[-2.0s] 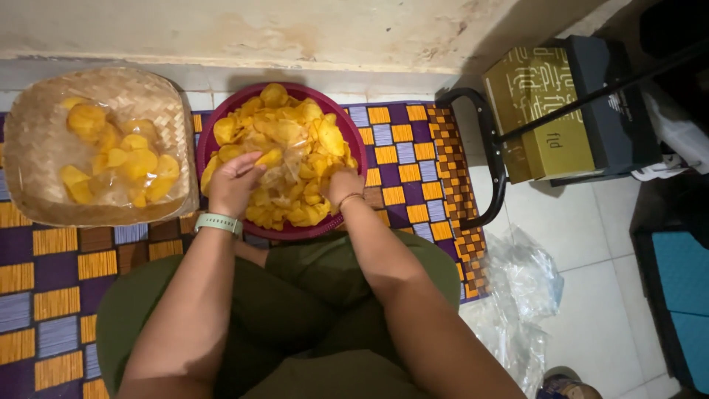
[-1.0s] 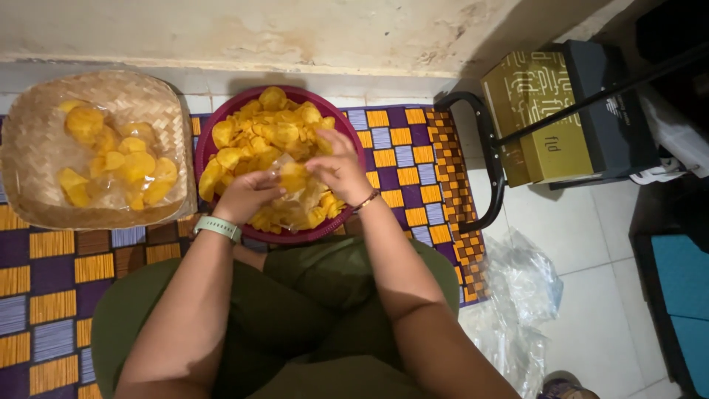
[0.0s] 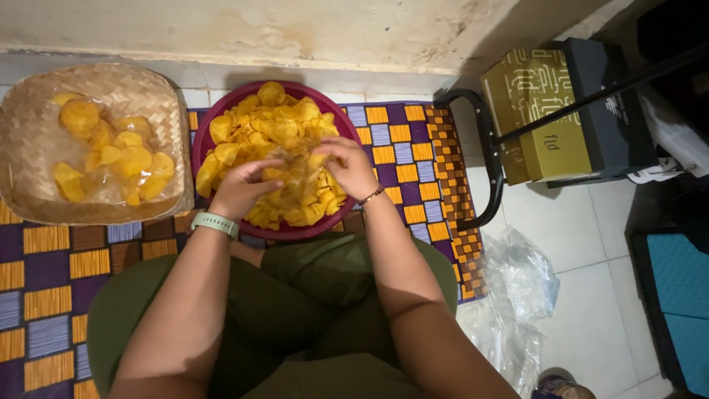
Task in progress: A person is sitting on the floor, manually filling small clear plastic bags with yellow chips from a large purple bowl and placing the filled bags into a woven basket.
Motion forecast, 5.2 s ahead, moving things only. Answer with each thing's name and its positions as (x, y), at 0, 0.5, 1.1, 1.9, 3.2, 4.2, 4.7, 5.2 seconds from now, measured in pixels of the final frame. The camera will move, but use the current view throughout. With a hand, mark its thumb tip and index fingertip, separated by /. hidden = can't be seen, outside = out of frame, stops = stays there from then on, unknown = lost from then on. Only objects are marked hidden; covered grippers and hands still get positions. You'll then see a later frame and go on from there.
small clear plastic bag of chips: (297, 177) (293, 170) (277, 168) (297, 183) (294, 192) (240, 138) (111, 132) (111, 132)
left hand: (285, 185)/(284, 161) (272, 177)/(271, 155) (265, 168)/(259, 146) (282, 192)/(284, 170) (265, 169)/(274, 158) (207, 159)/(196, 143) (177, 173)/(150, 157) (195, 163)/(178, 151)
right hand: (326, 164)/(315, 154) (332, 143)/(331, 128) (307, 185)/(312, 182) (317, 155)/(316, 145) (322, 162)/(310, 151) (332, 164)/(324, 142) (432, 189)/(430, 188) (449, 299)/(455, 292)

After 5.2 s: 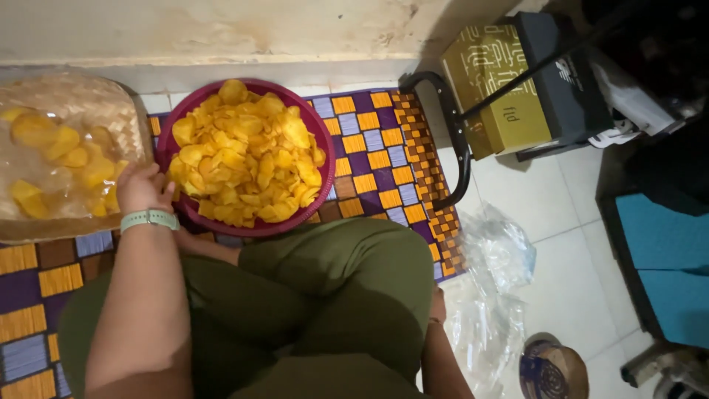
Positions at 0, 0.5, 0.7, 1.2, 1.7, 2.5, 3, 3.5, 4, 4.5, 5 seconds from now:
small clear plastic bag: hidden hidden hidden hidden (316, 143) (249, 143) (243, 156) (243, 158) (254, 165) (245, 164) (239, 166)
left hand: (152, 171)/(134, 161) (156, 171)/(140, 160) (153, 170)/(137, 158) (167, 157)/(147, 156) (238, 164)/(229, 144) (212, 159)/(206, 150) (207, 155)/(202, 142) (209, 155)/(200, 144) (259, 173)/(237, 140) (229, 174)/(229, 150) (225, 172)/(216, 162)
right hand: (429, 283)/(435, 275) (440, 293)/(439, 294) (457, 274)/(458, 274) (442, 284)/(440, 278) (345, 147)/(344, 138) (300, 146)/(302, 139) (289, 155)/(290, 148) (288, 155)/(289, 147) (284, 159)/(285, 149) (270, 171)/(269, 138) (279, 170)/(274, 154)

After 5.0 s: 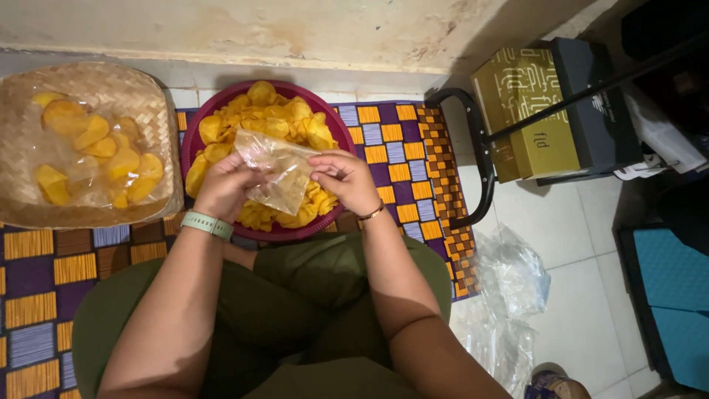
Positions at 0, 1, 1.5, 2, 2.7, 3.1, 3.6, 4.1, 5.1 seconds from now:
small clear plastic bag: (275, 171) (281, 186) (288, 196) (288, 201) (248, 165) (246, 165) (276, 188) (270, 172) (262, 172)
left hand: (260, 176)/(253, 164) (267, 197)/(270, 168) (270, 209)/(277, 178) (274, 206)/(283, 191) (242, 171)/(230, 155) (240, 172)/(229, 153) (270, 196)/(267, 172) (250, 171)/(246, 151) (244, 168)/(235, 150)
right hand: (314, 177)/(310, 161) (294, 183)/(300, 157) (309, 165)/(307, 168) (311, 168)/(307, 168) (295, 201)/(307, 189) (307, 172)/(313, 163) (295, 165)/(291, 159) (316, 162)/(310, 161) (289, 193)/(291, 183)

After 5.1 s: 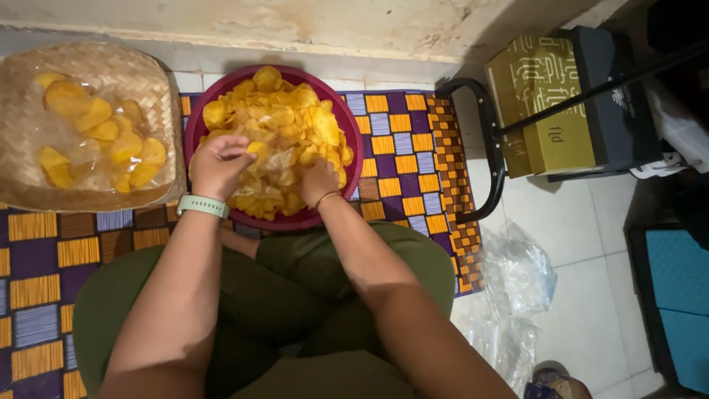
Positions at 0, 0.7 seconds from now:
right hand: (296, 183)/(298, 173) (319, 145)/(318, 142)

